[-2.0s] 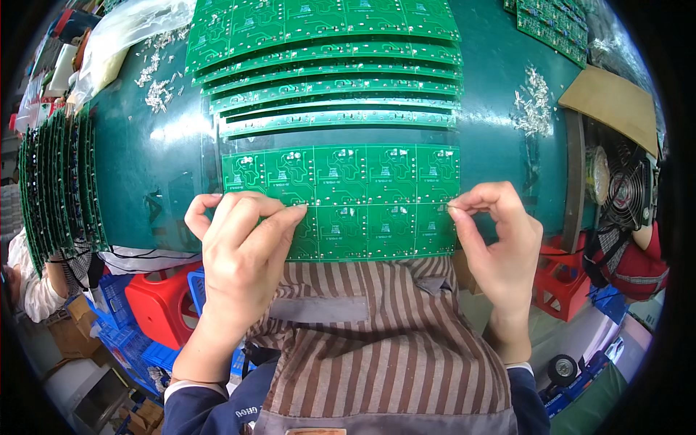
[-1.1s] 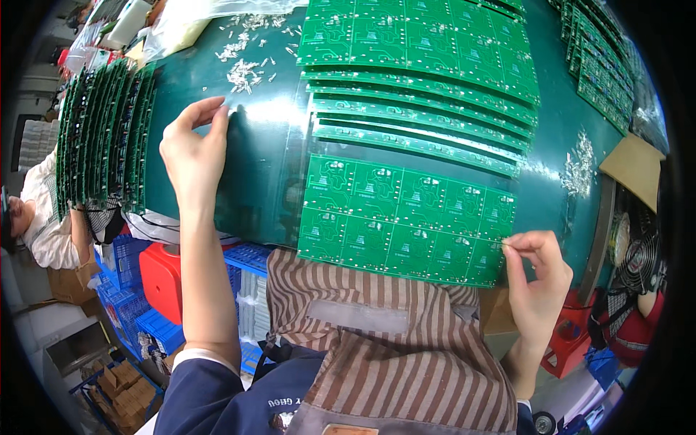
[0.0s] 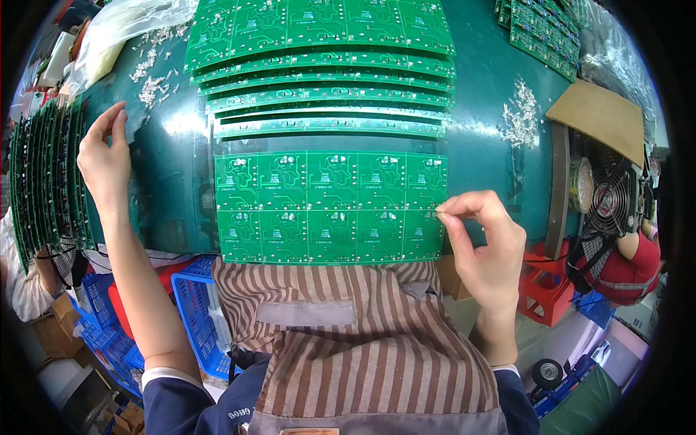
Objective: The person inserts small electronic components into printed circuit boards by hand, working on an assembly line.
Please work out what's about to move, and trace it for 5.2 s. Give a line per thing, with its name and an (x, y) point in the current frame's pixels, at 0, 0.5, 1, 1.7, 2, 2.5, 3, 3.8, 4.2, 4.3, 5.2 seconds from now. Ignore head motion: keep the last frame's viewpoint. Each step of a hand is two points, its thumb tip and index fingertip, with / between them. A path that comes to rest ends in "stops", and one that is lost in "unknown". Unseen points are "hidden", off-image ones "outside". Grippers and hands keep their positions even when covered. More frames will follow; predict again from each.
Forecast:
brown board with white foam backing: (600, 117) (600, 117) (600, 117) (600, 117) (600, 117) (600, 117) (600, 117) (600, 117) (600, 117) (600, 117) (638, 133)
left hand: (119, 112)/(116, 106) (173, 184)/(172, 173) (240, 218)/(241, 212) (233, 216)/(233, 213) (216, 218)/(216, 216) (212, 212)/(214, 207) (210, 212)/(209, 207) (223, 205)/(219, 195) (219, 206)/(214, 195) (220, 206)/(214, 195) (229, 213)/(224, 203)
right hand: (447, 213)/(455, 210) (453, 224)/(449, 216) (449, 218)/(456, 216) (493, 227)/(503, 221) (599, 253)/(600, 250) (611, 239)/(599, 224) (614, 245)/(614, 239) (575, 243)/(555, 223) (580, 234)/(552, 217) (580, 236)/(554, 218) (649, 168)/(629, 172)

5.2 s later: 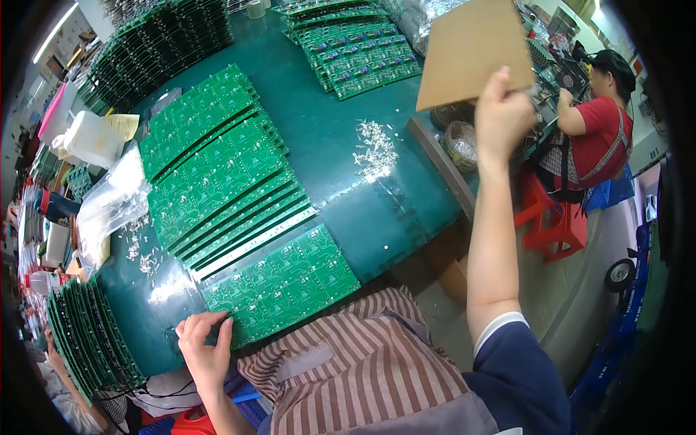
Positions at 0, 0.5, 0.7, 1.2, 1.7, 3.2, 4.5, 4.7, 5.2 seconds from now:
brown board with white foam backing: (474, 52) (316, 147) (187, 171) (275, 252) (292, 271) (99, 357) (133, 409) (132, 392) (118, 334)
small metal pin component: hidden hidden hidden hidden hidden (260, 131) (278, 111) (270, 113) (264, 121)
left hand: (226, 323)/(220, 317) (283, 304)/(279, 255) (192, 290)/(176, 287) (231, 323)/(229, 303) (289, 404)/(278, 360) (138, 353)/(140, 356) (142, 375)/(154, 385) (134, 352)/(144, 361) (136, 289)/(158, 249)
right hand: (500, 67)/(494, 91) (307, 298)/(325, 236) (341, 230)/(329, 187) (390, 144)/(360, 139) (425, 217)/(406, 173) (267, 135)/(266, 128) (278, 107)/(278, 107) (270, 110)/(271, 110) (268, 116)/(267, 113)

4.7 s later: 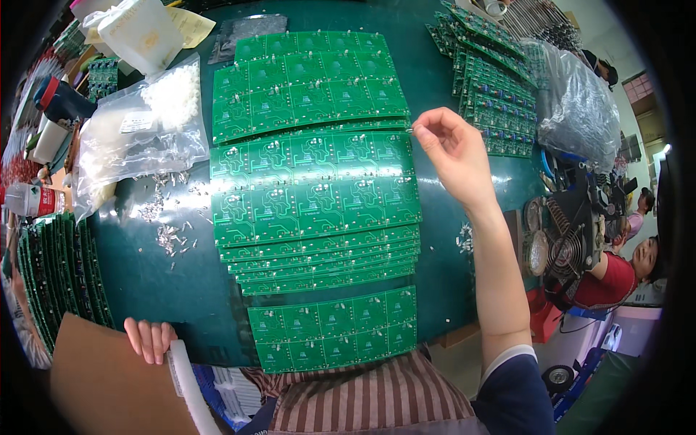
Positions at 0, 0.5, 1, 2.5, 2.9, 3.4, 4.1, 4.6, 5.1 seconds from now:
brown board with white foam backing: (122, 386) (119, 334) (127, 334) (139, 334) (140, 337) (139, 339) (136, 339) (137, 345) (142, 338)
small metal pin component: (411, 130) (400, 134) (398, 134) (399, 135) (400, 136) (395, 135) hidden hidden hidden
small metal pin component: hidden hidden hidden hidden hidden hidden (433, 255) (354, 134) (329, 131)
left hand: (127, 335)/(136, 347) (156, 284)/(189, 219) (167, 280)/(196, 211) (169, 263)/(204, 210) (161, 252)/(209, 214) (137, 242)/(208, 212) (135, 244)/(209, 222) (141, 247)/(215, 238) (148, 245)/(225, 234)
right hand: (415, 128)/(413, 127) (409, 132)/(410, 129) (408, 131)/(410, 129) (409, 128)/(410, 128) (408, 129)/(410, 130) (407, 129)/(407, 129) (439, 253)/(443, 250) (366, 134)/(362, 125) (335, 133)/(337, 127)

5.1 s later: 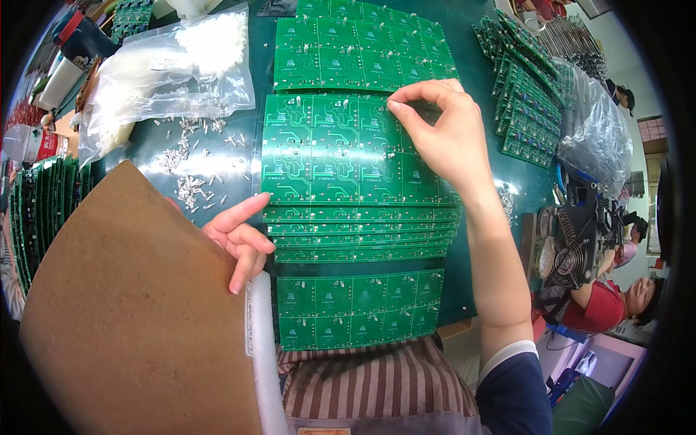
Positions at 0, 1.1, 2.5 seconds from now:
brown board with white foam backing: (147, 308) (146, 309) (126, 385)
left hand: (164, 198)/(260, 192) (169, 196)/(266, 192) (156, 292)/(189, 318)
right hand: (395, 106)/(396, 100) (394, 106)/(396, 105) outside/(354, 430)

